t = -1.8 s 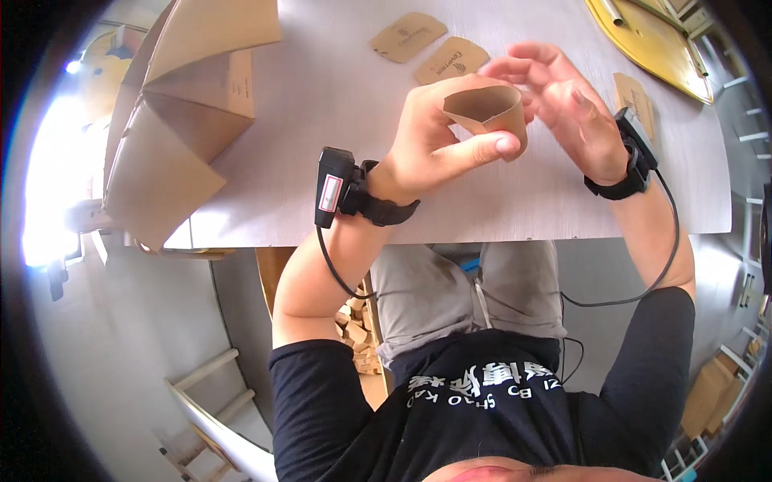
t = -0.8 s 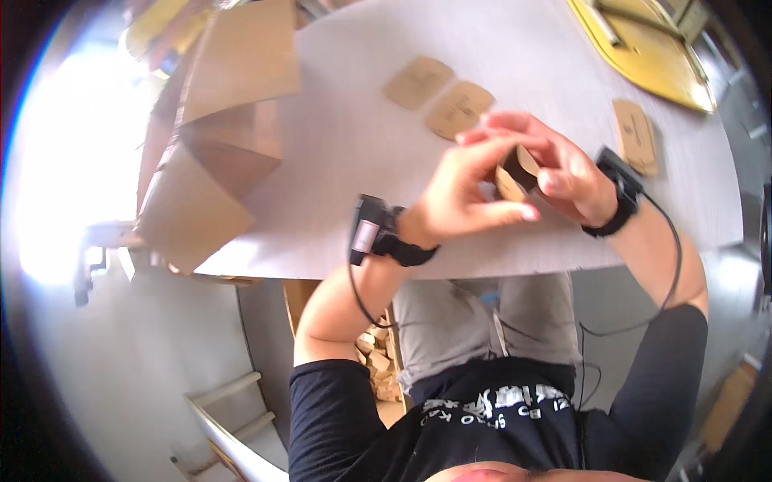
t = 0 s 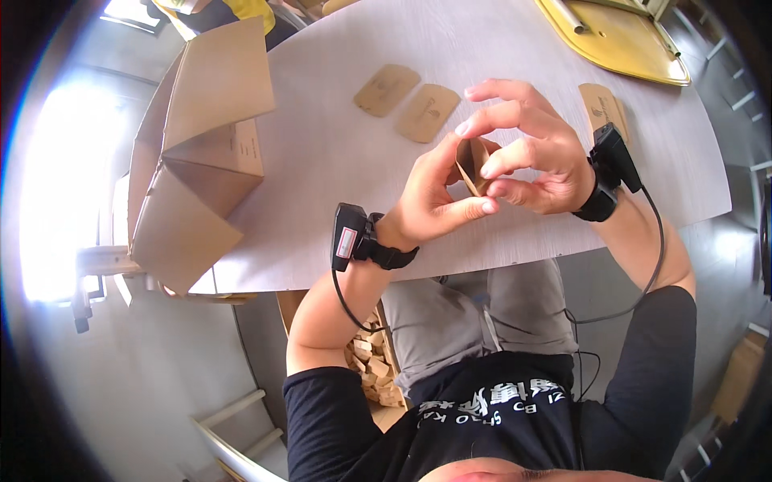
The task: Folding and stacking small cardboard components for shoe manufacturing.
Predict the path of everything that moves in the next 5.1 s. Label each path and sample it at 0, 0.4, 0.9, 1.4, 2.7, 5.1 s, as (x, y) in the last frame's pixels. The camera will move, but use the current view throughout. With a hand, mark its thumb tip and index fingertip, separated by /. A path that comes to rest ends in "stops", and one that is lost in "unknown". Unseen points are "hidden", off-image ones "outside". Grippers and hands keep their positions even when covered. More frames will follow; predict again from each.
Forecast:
brown cardboard pillow box: (474, 166) (489, 171) (505, 178) hidden hidden hidden
brown cardboard pillow box: (427, 112) (427, 112) (427, 112) (427, 112) (427, 112) (436, 140)
left hand: (497, 209)/(492, 134) (507, 202)/(497, 138) (515, 195)/(501, 164) (343, 174)/(354, 168) (282, 238)/(298, 220) (324, 246)/(328, 200)
right hand: (489, 180)/(494, 170) (502, 183)/(509, 176) (543, 180)/(501, 144) (403, 159)/(405, 170) (324, 232)/(324, 212) (465, 167)/(438, 120)

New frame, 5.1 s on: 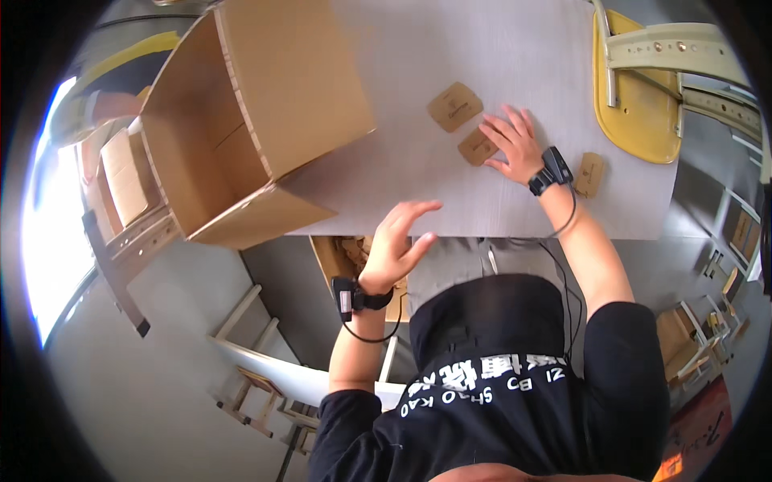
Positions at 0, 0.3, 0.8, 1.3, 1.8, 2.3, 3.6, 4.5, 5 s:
left hand: (425, 234)/(427, 207) (485, 170)/(488, 131) (467, 167)/(478, 140) (479, 141)/(474, 117) (478, 145)/(466, 118) (432, 147)/(428, 143) (310, 256)/(296, 240) (440, 177)/(437, 159) (405, 181)/(384, 156)
right hand: (491, 157)/(483, 124) (502, 163)/(495, 139) (503, 163)/(498, 133) (500, 139)/(497, 116) (500, 140)/(488, 120) (504, 135)/(489, 121) (512, 124)/(493, 111) (496, 152)/(484, 143) (500, 141)/(487, 139)

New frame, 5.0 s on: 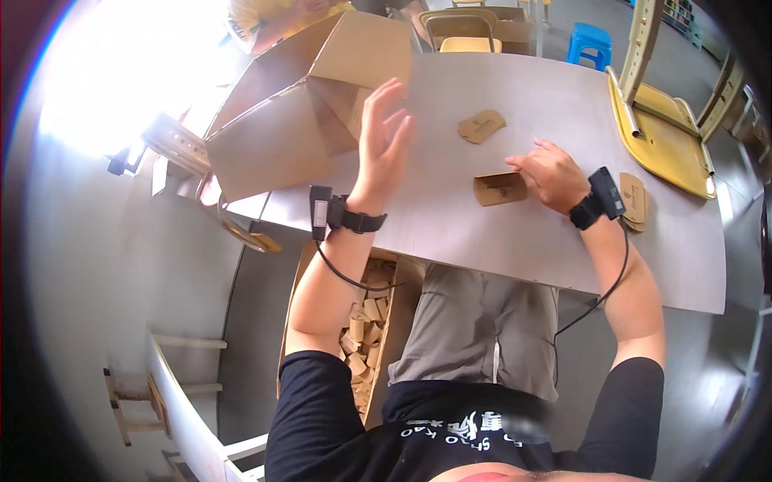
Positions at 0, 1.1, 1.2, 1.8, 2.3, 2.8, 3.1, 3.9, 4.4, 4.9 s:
brown cardboard pillow box: (498, 176) (522, 179) (520, 178) (512, 172) (514, 171) (517, 161) (520, 144) (521, 146) (511, 199) (515, 162)
stack of flat cardboard blanks: hidden (495, 90) (495, 90) (480, 85) (478, 86) (454, 113) (438, 124) stops
left hand: (411, 116)/(400, 87) (487, 121)/(463, 72) (478, 118)/(456, 76) (482, 94)/(470, 66) (478, 87)/(474, 74) (442, 117)/(448, 97) (425, 108)/(418, 93) (511, 158)/(525, 166) (506, 175)/(533, 206) (533, 193)/(516, 156)
right hand: (526, 174)/(512, 162) (542, 171)/(537, 165) (542, 171)/(536, 165) (532, 171)/(530, 167) (538, 172)/(534, 165) (536, 163)/(532, 155) (536, 145)/(532, 144) (548, 150)/(539, 133) (530, 175)/(527, 185) (529, 167)/(534, 167)

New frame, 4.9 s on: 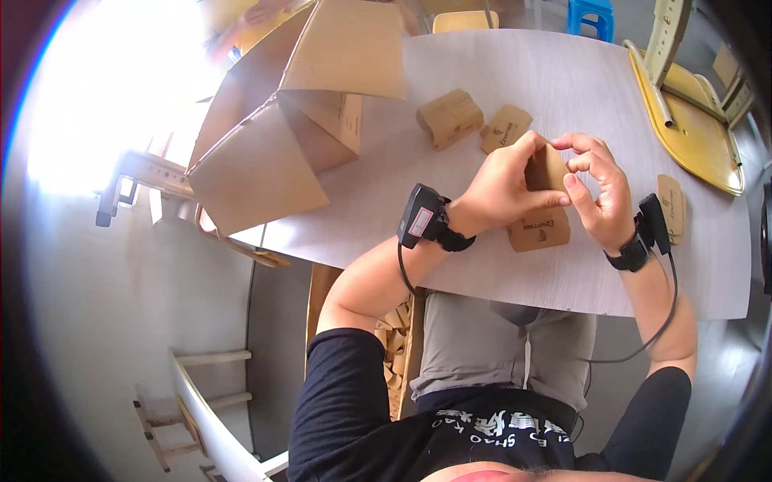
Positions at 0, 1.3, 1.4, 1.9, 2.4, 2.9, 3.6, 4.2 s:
brown cardboard pillow box: (546, 172) (545, 218) (546, 216) (558, 189) (563, 203) (564, 191) (562, 203) (559, 218)
left hand: (566, 205)/(544, 159) (553, 229)/(562, 205) (548, 250)/(567, 212) (556, 232)/(562, 187) (563, 238)/(573, 179) (565, 246)/(570, 175) (555, 257)/(574, 175) (548, 265)/(582, 212)
right hand: (565, 179)/(568, 176) (557, 213)/(565, 203) (557, 215)/(564, 205) (599, 213)/(575, 173) (593, 192)/(540, 150) (585, 197)/(547, 145) (567, 224)/(578, 206) (571, 236)/(573, 210)

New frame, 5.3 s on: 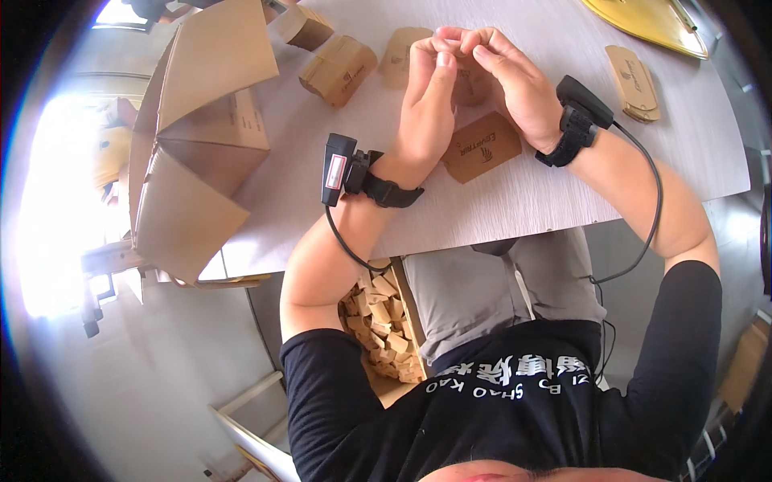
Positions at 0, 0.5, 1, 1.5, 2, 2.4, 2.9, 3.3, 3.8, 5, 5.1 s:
brown cardboard pillow box: (472, 80) (480, 64) (435, 91) hidden hidden hidden hidden hidden hidden hidden hidden
brown cardboard pillow box: (480, 147) (480, 147) (480, 147) (480, 147) (482, 159) (512, 143) (496, 94) (509, 105) (502, 104) (480, 83) (480, 85)
left hand: (448, 59)/(454, 52) (467, 75)/(472, 43) (452, 107)/(460, 79) (350, 322)/(337, 302) (441, 271)/(429, 221) (474, 114)/(491, 61) (512, 102)/(501, 69) (539, 136)/(528, 87) (536, 142)/(519, 90) (514, 97)/(512, 84) (516, 100)/(512, 84)
right hand: (476, 49)/(457, 48) (458, 51)/(445, 15) (467, 81)/(444, 44) (496, 163)/(466, 106) (498, 146)/(480, 123) (488, 101)/(482, 108) (509, 71)/(514, 62) (528, 94)/(541, 87) (534, 92)/(542, 83) (526, 20)/(449, 28) (521, 26)/(445, 35)

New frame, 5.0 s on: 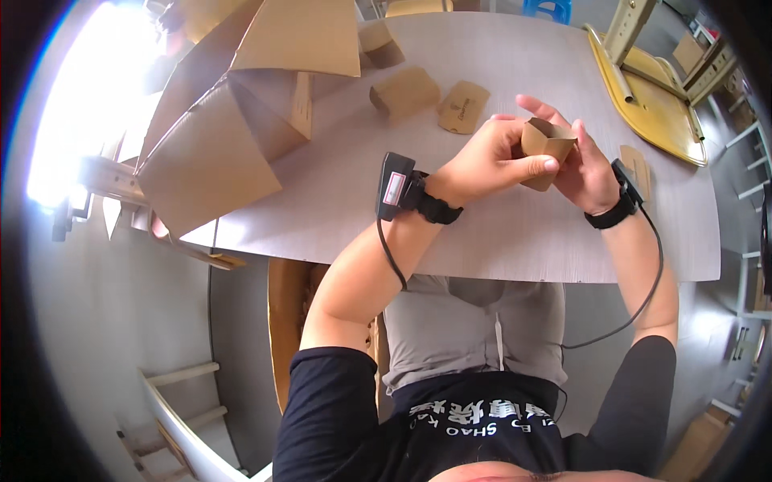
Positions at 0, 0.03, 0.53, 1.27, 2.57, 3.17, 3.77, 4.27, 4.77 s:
brown cardboard pillow box: (546, 151) (547, 152) (548, 151) (551, 151) (525, 118) (539, 133) (527, 139) (462, 217) (383, 306)
stack of flat cardboard blanks: hidden hidden (465, 32) (465, 32) (449, 51) (494, 63) stops
left hand: (557, 169)/(554, 158) (558, 171)/(554, 158) (556, 193)/(557, 141) (562, 187)/(561, 137) (529, 109)/(522, 108) (533, 114)/(534, 110) (523, 121)/(530, 109) (543, 141)/(547, 118) (399, 315)/(417, 290)
right hand: (587, 115)/(523, 98) (582, 119)/(518, 102) (569, 150)/(521, 105) (558, 172)/(563, 160) (448, 62)/(447, 60) (554, 93)/(522, 87) (530, 113)/(522, 98) (520, 137)/(516, 116) (517, 130)/(512, 98)

